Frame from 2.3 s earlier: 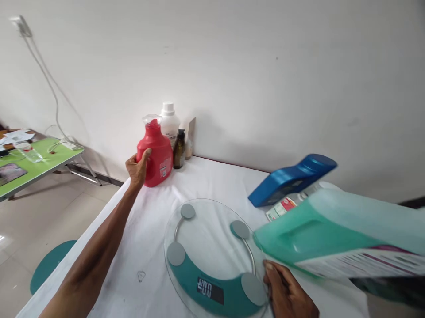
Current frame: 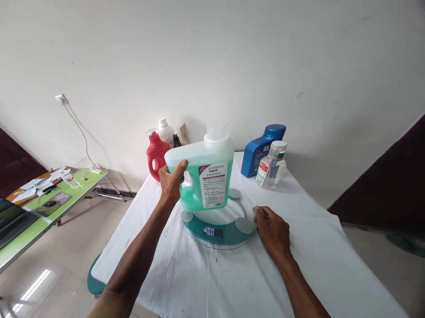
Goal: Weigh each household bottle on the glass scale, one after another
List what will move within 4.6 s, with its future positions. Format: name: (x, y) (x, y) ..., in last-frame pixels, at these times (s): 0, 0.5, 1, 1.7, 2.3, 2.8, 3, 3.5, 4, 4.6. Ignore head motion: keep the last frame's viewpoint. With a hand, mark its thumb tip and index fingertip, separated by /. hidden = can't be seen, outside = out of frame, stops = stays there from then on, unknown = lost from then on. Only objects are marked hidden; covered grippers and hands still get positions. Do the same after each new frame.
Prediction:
left hand: (186, 156)/(179, 173) (196, 160)/(186, 173) (168, 176)/(176, 183) (174, 185)/(177, 194) (176, 186)/(178, 195) (180, 189)/(180, 195) stops
right hand: (256, 208)/(257, 219) (257, 208)/(257, 219) (256, 209)/(256, 219) (254, 210)/(254, 217) (251, 200)/(249, 204) (250, 199)/(249, 206) stops

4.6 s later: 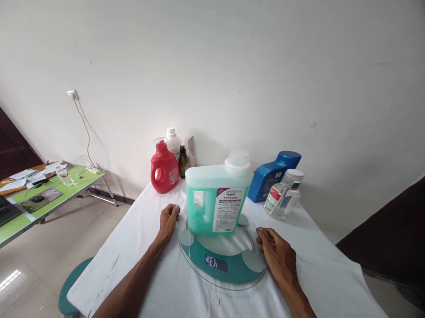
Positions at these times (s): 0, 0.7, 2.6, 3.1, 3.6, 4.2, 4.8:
translucent jug of green liquid: (218, 197) (218, 197) (218, 177) (207, 156) (203, 156) stops
left hand: (180, 205)/(179, 213) (180, 205)/(179, 213) (212, 160)/(205, 167) (209, 143)/(203, 149) (201, 145)/(198, 149) (256, 159)/(243, 150) (281, 179)/(269, 173)

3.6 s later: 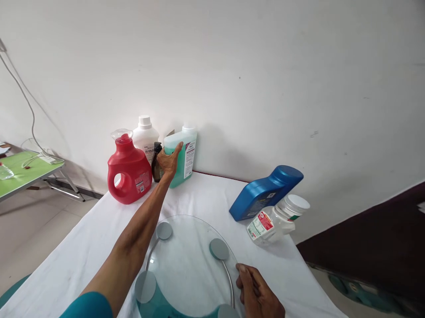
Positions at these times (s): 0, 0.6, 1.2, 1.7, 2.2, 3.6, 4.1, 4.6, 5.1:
blue motor oil bottle: (264, 193) (264, 193) (264, 193) (237, 181) (192, 220) (191, 237) stops
left hand: (179, 143)/(174, 148) (246, 174)/(229, 158) (268, 199)/(255, 188) (244, 179)/(230, 175) (192, 231)/(182, 207) (133, 217)/(147, 224) (135, 221)/(149, 229) (135, 220)/(149, 226) (136, 218)/(149, 224)
right hand: (241, 263)/(236, 278) (242, 264)/(236, 281) (246, 266)/(237, 280) (244, 265)/(239, 283) (237, 266)/(232, 277) (235, 269)/(231, 274) stops

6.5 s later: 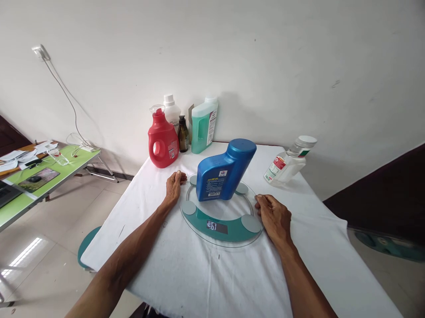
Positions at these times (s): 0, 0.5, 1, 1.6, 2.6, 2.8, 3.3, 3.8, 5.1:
blue motor oil bottle: (222, 172) (222, 172) (222, 172) (224, 173) (194, 162) (164, 163) (157, 163) stops
clear bottle with white cap and red label: (288, 162) (288, 162) (288, 162) (288, 162) (288, 162) (288, 162) (288, 162) (288, 162) (224, 162)
left hand: (180, 168)/(186, 178) (180, 168)/(186, 177) (181, 169)/(186, 178) (227, 182)/(205, 159) (197, 164)/(183, 156) (166, 162)/(155, 158) (160, 163)/(151, 162) (267, 164)/(240, 135) (246, 180)/(230, 166)

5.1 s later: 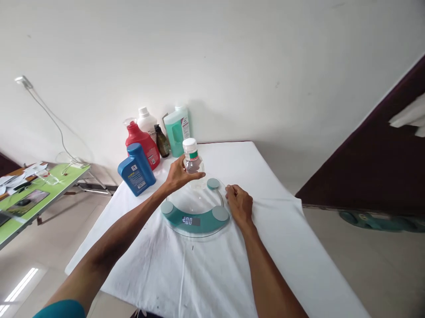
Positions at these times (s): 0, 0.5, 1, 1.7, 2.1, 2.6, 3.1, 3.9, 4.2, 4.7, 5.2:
clear bottle with white cap and red label: (193, 162) (189, 176) stops
left hand: (206, 175)/(194, 164) (195, 191)/(186, 177) (152, 180)/(160, 183) (151, 180)/(160, 184) stops

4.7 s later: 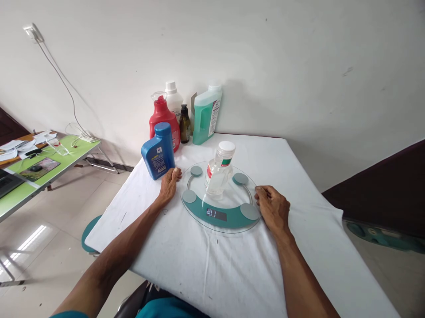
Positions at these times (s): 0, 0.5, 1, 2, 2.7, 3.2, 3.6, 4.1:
clear bottle with white cap and red label: (219, 170) (219, 170) (219, 170) (221, 171) (188, 132) (184, 138) stops
left hand: (176, 167)/(181, 173) (176, 167)/(181, 174) (176, 167)/(182, 174) (235, 186)/(218, 166) (198, 138)/(185, 134) (193, 142)/(181, 137) (221, 132)/(212, 118) (215, 105)/(207, 110)
right hand: (257, 188)/(255, 192) (257, 188)/(255, 192) (257, 188)/(254, 192) (258, 188)/(256, 193) (259, 185)/(257, 195) (260, 184)/(257, 194) (262, 184)/(257, 194) (264, 182)/(258, 195)

